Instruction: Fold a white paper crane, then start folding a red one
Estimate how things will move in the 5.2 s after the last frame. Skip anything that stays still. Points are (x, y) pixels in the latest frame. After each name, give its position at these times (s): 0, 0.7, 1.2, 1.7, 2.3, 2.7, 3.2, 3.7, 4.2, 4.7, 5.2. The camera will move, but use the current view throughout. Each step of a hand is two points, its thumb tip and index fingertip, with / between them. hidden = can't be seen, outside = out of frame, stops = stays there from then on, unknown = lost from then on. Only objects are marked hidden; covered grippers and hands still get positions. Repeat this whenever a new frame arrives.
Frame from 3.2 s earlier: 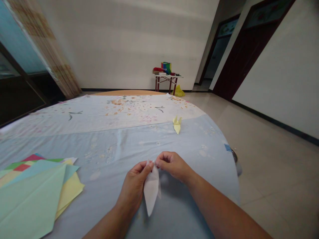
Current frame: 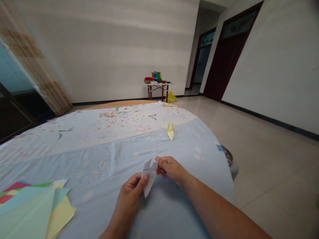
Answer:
white paper crane: (150, 176) (152, 176) (154, 178) (155, 179) (157, 180) (157, 181) (157, 179) (157, 179) (156, 179) (155, 179) (153, 175)
left hand: (149, 176)/(151, 177) (153, 178)/(156, 183) (154, 179)/(156, 187) (157, 182)/(160, 184) (158, 184)/(159, 193) (158, 184)/(159, 193) (157, 184)/(158, 194) (157, 183)/(157, 192) (157, 183)/(156, 191) (157, 183)/(157, 190) (157, 181)/(158, 184)
right hand: (157, 157)/(155, 171) (153, 166)/(158, 172) (155, 162)/(162, 168) (154, 164)/(160, 172) (156, 163)/(162, 169) (155, 164)/(162, 170) (156, 160)/(161, 168) stops

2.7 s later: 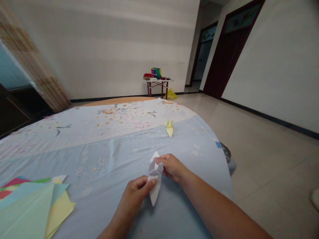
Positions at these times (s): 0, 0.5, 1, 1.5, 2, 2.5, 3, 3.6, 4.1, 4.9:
white paper crane: (156, 177) (155, 176) (155, 175) (154, 175) (153, 175) (152, 171) (150, 168) (152, 168) (143, 163) (172, 128)
left hand: (156, 180)/(157, 188) (156, 180)/(156, 189) (156, 179)/(155, 187) (155, 179)/(155, 187) (155, 179)/(155, 186) (155, 177)/(156, 179) (153, 174)/(153, 182) (154, 175)/(152, 189) (146, 169)/(148, 170) (142, 169)/(148, 168)
right hand: (153, 160)/(160, 166) (155, 157)/(159, 164) (155, 156)/(159, 164) (154, 157)/(159, 165) (154, 157)/(159, 165) (154, 155)/(160, 163) (157, 151)/(160, 162) (156, 153)/(164, 162) (159, 147)/(155, 153) (178, 125)/(176, 126)

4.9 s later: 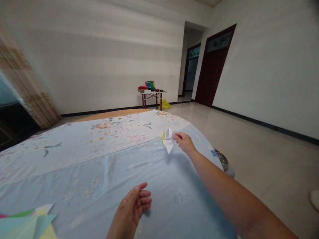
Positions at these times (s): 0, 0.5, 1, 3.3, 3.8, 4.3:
left hand: (141, 187)/(146, 186) (142, 188)/(147, 188) (145, 192)/(151, 193) outside unknown
right hand: (174, 137)/(173, 138) (177, 134)/(177, 135) (181, 132)/(182, 129) (145, 184)/(144, 183) stops

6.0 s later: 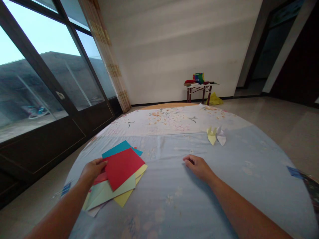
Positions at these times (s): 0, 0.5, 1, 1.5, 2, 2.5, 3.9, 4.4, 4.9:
red paper sheet: (123, 167) (143, 168) (167, 169) (189, 175) (187, 171) (185, 162) (189, 174) stops
right hand: (186, 161)/(183, 161) (186, 160)/(183, 160) (194, 152)/(189, 154) (200, 162)/(197, 154) (200, 202)/(192, 181) (198, 169)/(197, 170) (201, 174)/(199, 166) stops

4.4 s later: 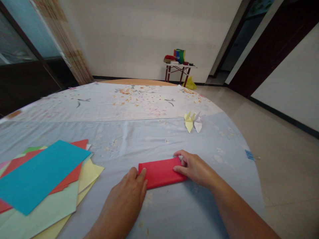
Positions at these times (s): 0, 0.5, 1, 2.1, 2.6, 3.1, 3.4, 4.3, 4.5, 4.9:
red paper sheet: (161, 173) (162, 172) (161, 172) (159, 172) (155, 173) (159, 173) (160, 169) (160, 169) (158, 166) (152, 152)
left hand: (144, 182)/(146, 175) (143, 181)/(146, 172) (141, 183)/(146, 170) (146, 181)/(147, 171) (147, 180)/(147, 173) (147, 181)/(146, 174) (171, 212)/(165, 181) (152, 189)/(157, 189) (149, 182)/(154, 180) (141, 168)/(144, 161)
right hand: (176, 169)/(174, 158) (176, 169)/(174, 158) (176, 170)/(174, 154) (172, 161)/(171, 144) (161, 175)/(161, 159) (173, 179)/(166, 168) (166, 189)/(162, 181) (165, 187)/(162, 182) (176, 165)/(170, 161) (175, 167)/(165, 150)

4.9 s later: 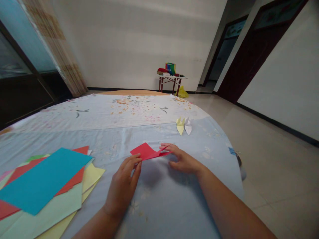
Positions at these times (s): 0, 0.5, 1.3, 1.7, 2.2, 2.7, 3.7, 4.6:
red paper sheet: (149, 153) (160, 170) (157, 163) stops
left hand: (139, 166)/(141, 161) (148, 180)/(154, 174) (151, 174)/(145, 154) (155, 180)/(156, 169) (155, 181)/(154, 169) (149, 172)/(154, 165) (154, 172)/(153, 167) (153, 169)/(154, 167)
right hand: (168, 165)/(160, 150) (164, 174)/(160, 175) (163, 167)/(160, 161) (163, 164)/(161, 151) (163, 164)/(161, 150) (163, 164)/(160, 149) (163, 164)/(160, 150) (163, 164)/(160, 152)

